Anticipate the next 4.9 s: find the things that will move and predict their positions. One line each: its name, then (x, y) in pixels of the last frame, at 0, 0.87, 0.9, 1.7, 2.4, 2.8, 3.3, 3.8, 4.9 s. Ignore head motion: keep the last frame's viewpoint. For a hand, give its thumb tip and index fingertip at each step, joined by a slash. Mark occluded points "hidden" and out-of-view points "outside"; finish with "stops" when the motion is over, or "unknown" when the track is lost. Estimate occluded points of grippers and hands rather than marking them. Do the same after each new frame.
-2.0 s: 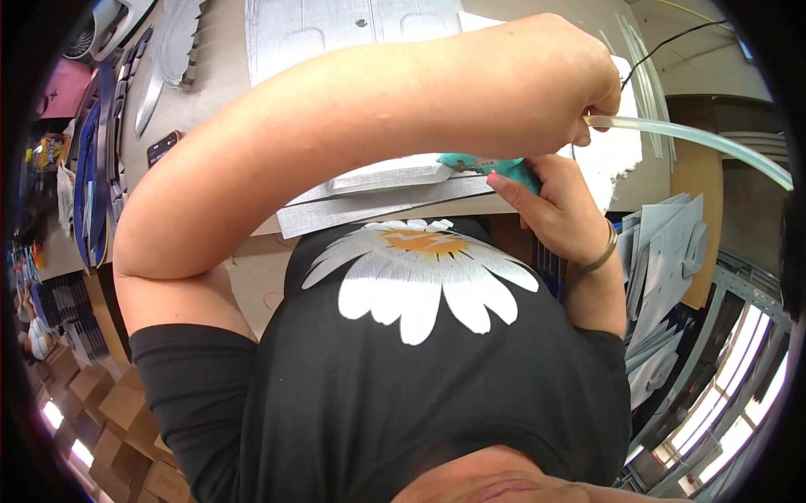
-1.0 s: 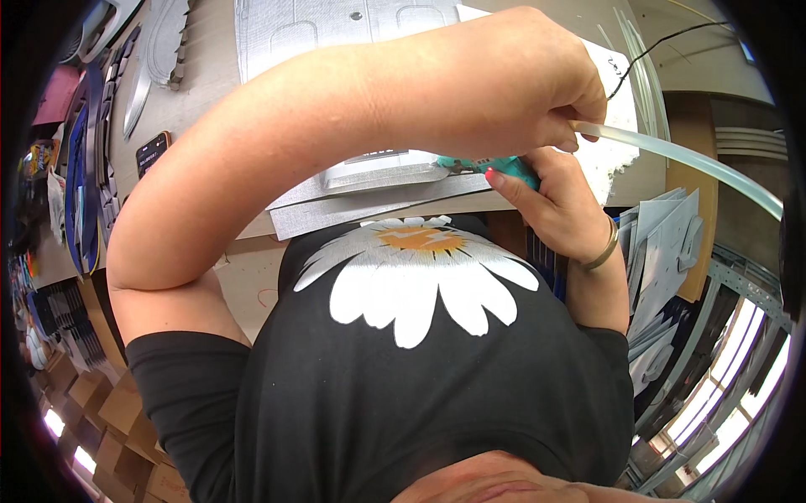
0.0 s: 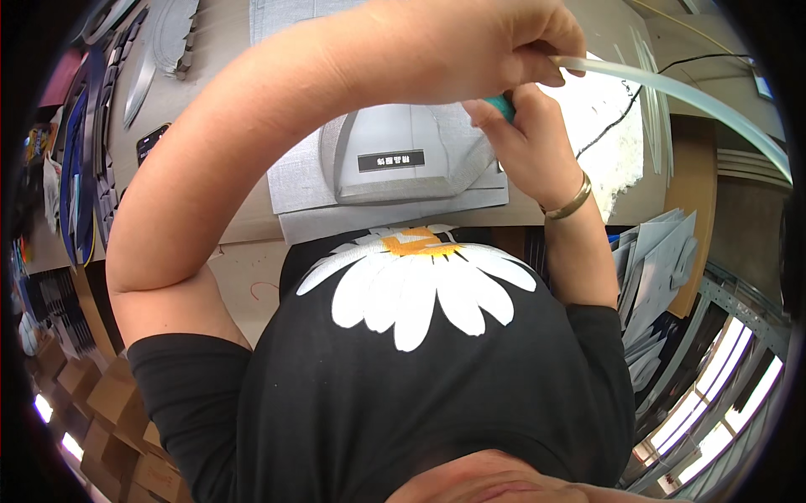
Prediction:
teal hot glue gun: (500, 107) (484, 89) (485, 92) (588, 122) (587, 135) (574, 138) (569, 136) (580, 122) (570, 127)
long translucent glue stick: (693, 97) (675, 54) (676, 57) (722, 223) (687, 246) (694, 264) (678, 272) (651, 190) (617, 175)
gray paper shirt with collar: (390, 119) (390, 119) (390, 119) (390, 119) (380, 72) stops
left hand: (556, 75)/(568, 62) (533, 52)/(539, 35) (537, 55)/(543, 38) (542, 23)/(543, 11) (504, 122)/(475, 50) (496, 119)/(474, 46) (495, 120)/(474, 46) (479, 119)/(489, 44) (359, 103)/(369, 88)
right hand: (465, 104)/(487, 108) (451, 90)/(475, 88) (455, 92)/(478, 90) (587, 143)/(592, 120) (582, 156)/(588, 133) (566, 159)/(571, 135) (566, 155)/(575, 133) (579, 127)/(573, 124) (436, 107)/(425, 75)

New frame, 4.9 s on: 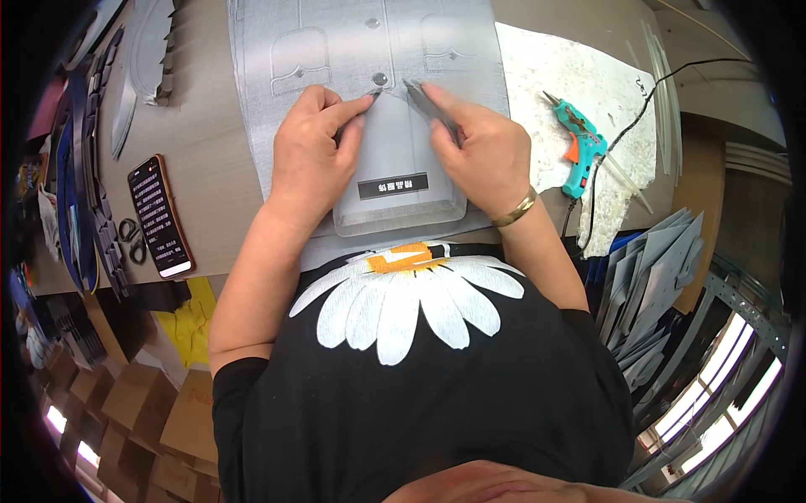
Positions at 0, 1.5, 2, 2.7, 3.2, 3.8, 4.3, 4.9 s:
gray paper shirt with collar: (382, 88) (382, 91) (382, 90) (386, 93) (386, 93) (414, 124) (429, 106) (407, 78)
left hand: (356, 121)/(366, 103) (360, 115)/(366, 99) (357, 108)/(366, 88) (356, 106)/(363, 88) (355, 109)/(369, 87) (388, 218)/(426, 184) (315, 173)/(257, 122) (212, 159)/(206, 114)
right hand: (440, 122)/(427, 87) (401, 101)/(405, 102) (390, 95)/(398, 88) (452, 182)/(433, 122) (410, 111)/(402, 100) (448, 203)/(446, 196) (468, 185)/(487, 146) (454, 175)/(470, 136)

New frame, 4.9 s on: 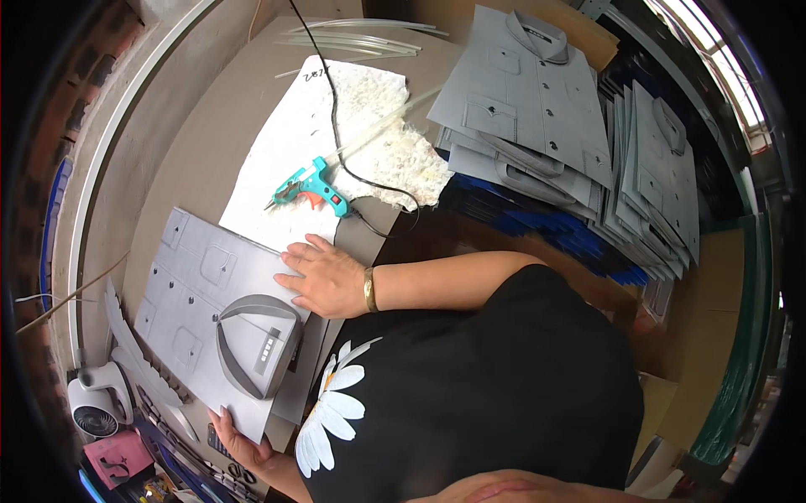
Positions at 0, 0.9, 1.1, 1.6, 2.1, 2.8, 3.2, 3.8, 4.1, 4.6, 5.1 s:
gray paper shirt with collar: (217, 312) (511, 49) (554, 70) (293, 349) (293, 349) (293, 349) (293, 349) (293, 349) (293, 349) hidden hidden
gray paper collar strip: hidden hidden hidden hidden hidden (143, 383) (133, 380) (150, 360) (146, 359) (139, 362) (142, 382)
gray paper collar strip: hidden hidden hidden hidden hidden (136, 389) (125, 386) (139, 368) (135, 371) (129, 377) (137, 402)
left hand: (222, 408)/(208, 392) (278, 331)/(255, 290) (294, 319)/(273, 279) (310, 368)/(260, 341) (270, 377)/(222, 366) (180, 402)/(147, 411) (154, 405)/(136, 411) (173, 365)/(140, 360) (166, 362)/(136, 367) (162, 365)/(134, 375) (153, 382)/(128, 392)
right hand: (299, 302)/(280, 278) (607, 65)/(600, 55) (627, 94)/(627, 90) (365, 295)/(310, 265) (320, 318)/(280, 310) unknown

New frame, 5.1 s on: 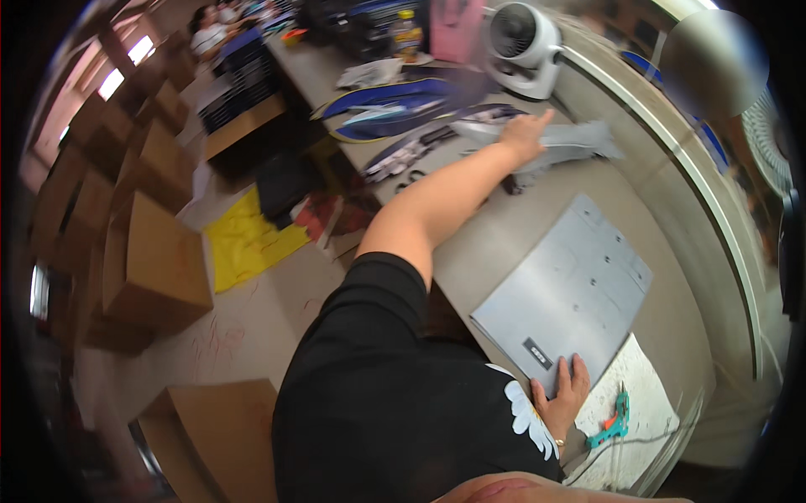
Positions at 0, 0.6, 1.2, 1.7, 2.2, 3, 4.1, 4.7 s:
gray paper collar strip: (548, 138) (574, 339) (557, 342) (570, 319) (575, 313) (505, 346) (489, 388) (498, 329)
gray paper collar strip: (557, 138) (565, 352) (541, 357) (544, 138) (536, 161) stops
left hand: (542, 151)/(547, 113) (536, 367)/(566, 324) (533, 358)/(558, 306) (568, 149)/(573, 127) (597, 214)/(602, 191) (508, 368)/(527, 349) (480, 415)/(507, 403) (523, 384)/(528, 367)
right hand: (535, 386)/(563, 361) (589, 343)/(577, 316) (584, 345)/(576, 316) (596, 334)/(588, 336) (595, 325)/(583, 329) (521, 418)/(547, 399) (497, 425)/(514, 415) (516, 382)/(541, 376)

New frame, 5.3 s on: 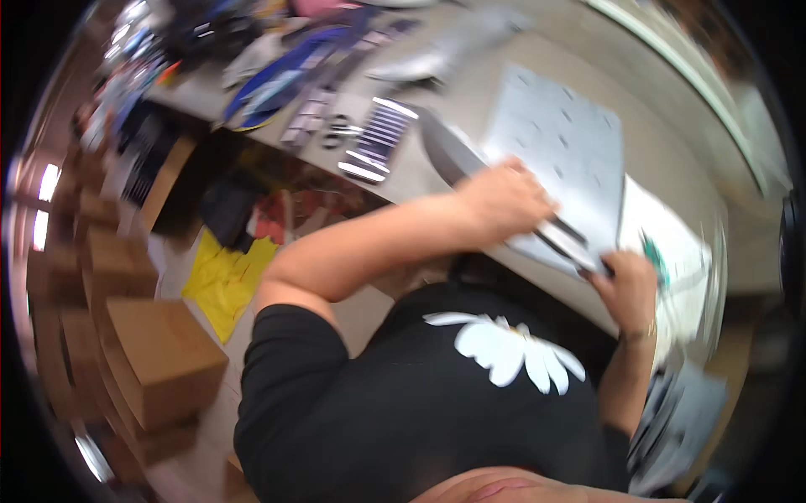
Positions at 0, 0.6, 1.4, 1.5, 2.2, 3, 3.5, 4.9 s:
teal hot glue gun: (655, 260) (655, 260) (662, 261) (665, 260) (705, 263) (565, 259) (559, 253) (581, 272)
long translucent glue stick: hidden (678, 312) (685, 305) (689, 302) (720, 327) (651, 288) (643, 278) (662, 314)
gray paper collar strip: (542, 226) (553, 251) (536, 261) (535, 261) (544, 267) (517, 270) (515, 270) (520, 274)
left hand: (524, 235)/(550, 207) (499, 242)/(537, 231) (496, 254)/(520, 240) (496, 255)/(519, 241) (502, 256)/(517, 242) (494, 263)/(505, 256) (494, 262)/(506, 255) (486, 261)/(505, 254)
right hand: (582, 274)/(598, 263) (592, 270)/(590, 260) (651, 280)/(654, 282) (655, 281)/(654, 283) (697, 271)/(696, 263) (558, 289)/(566, 270) (551, 283)/(558, 264) (567, 299)/(579, 281)

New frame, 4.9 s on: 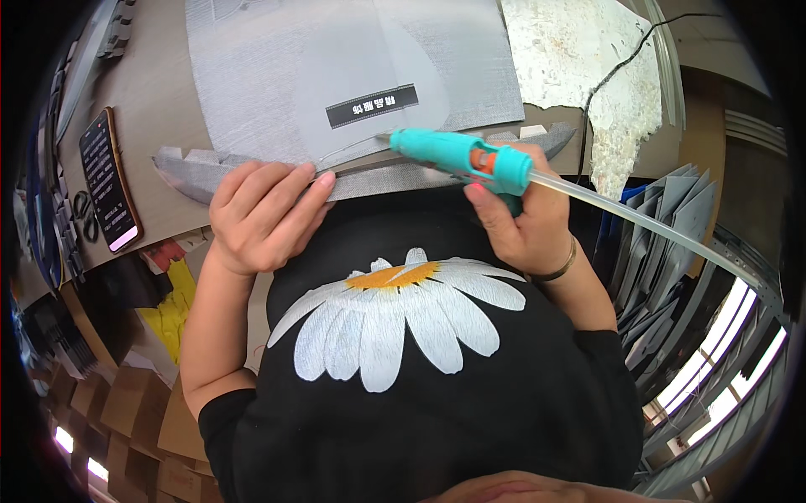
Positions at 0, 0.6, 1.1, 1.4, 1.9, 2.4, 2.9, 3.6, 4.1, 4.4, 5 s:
teal hot glue gun: (469, 157) (525, 151) (581, 105) (595, 7) (564, 4) stops
long translucent glue stick: (661, 229) (683, 244) (718, 210) (682, 53) (619, 35) stops
gray paper collar strip: (371, 181) (382, 175) (377, 172) (390, 164) (385, 153) (384, 148) (380, 153) (376, 155) (385, 157) (381, 155) (392, 145)
left hand: (314, 195)/(328, 174) (313, 197)/(325, 176) (315, 197)/(324, 175) (337, 192)/(345, 173) (338, 185)/(342, 156) (328, 186)/(333, 151) (323, 192)/(327, 159) (322, 196)/(320, 165) (328, 195)/(331, 166) (329, 195)/(326, 159) (350, 185)/(365, 138)
right hand: (464, 191)/(474, 155) (516, 175)/(529, 149) (581, 139)/(580, 116) (608, 14)/(591, 17) (467, 159)/(460, 106) (452, 155)/(434, 122) (459, 157)/(438, 126) (452, 158)/(434, 130) (460, 158)/(438, 129) (449, 162)/(440, 127) (448, 161)/(443, 126)

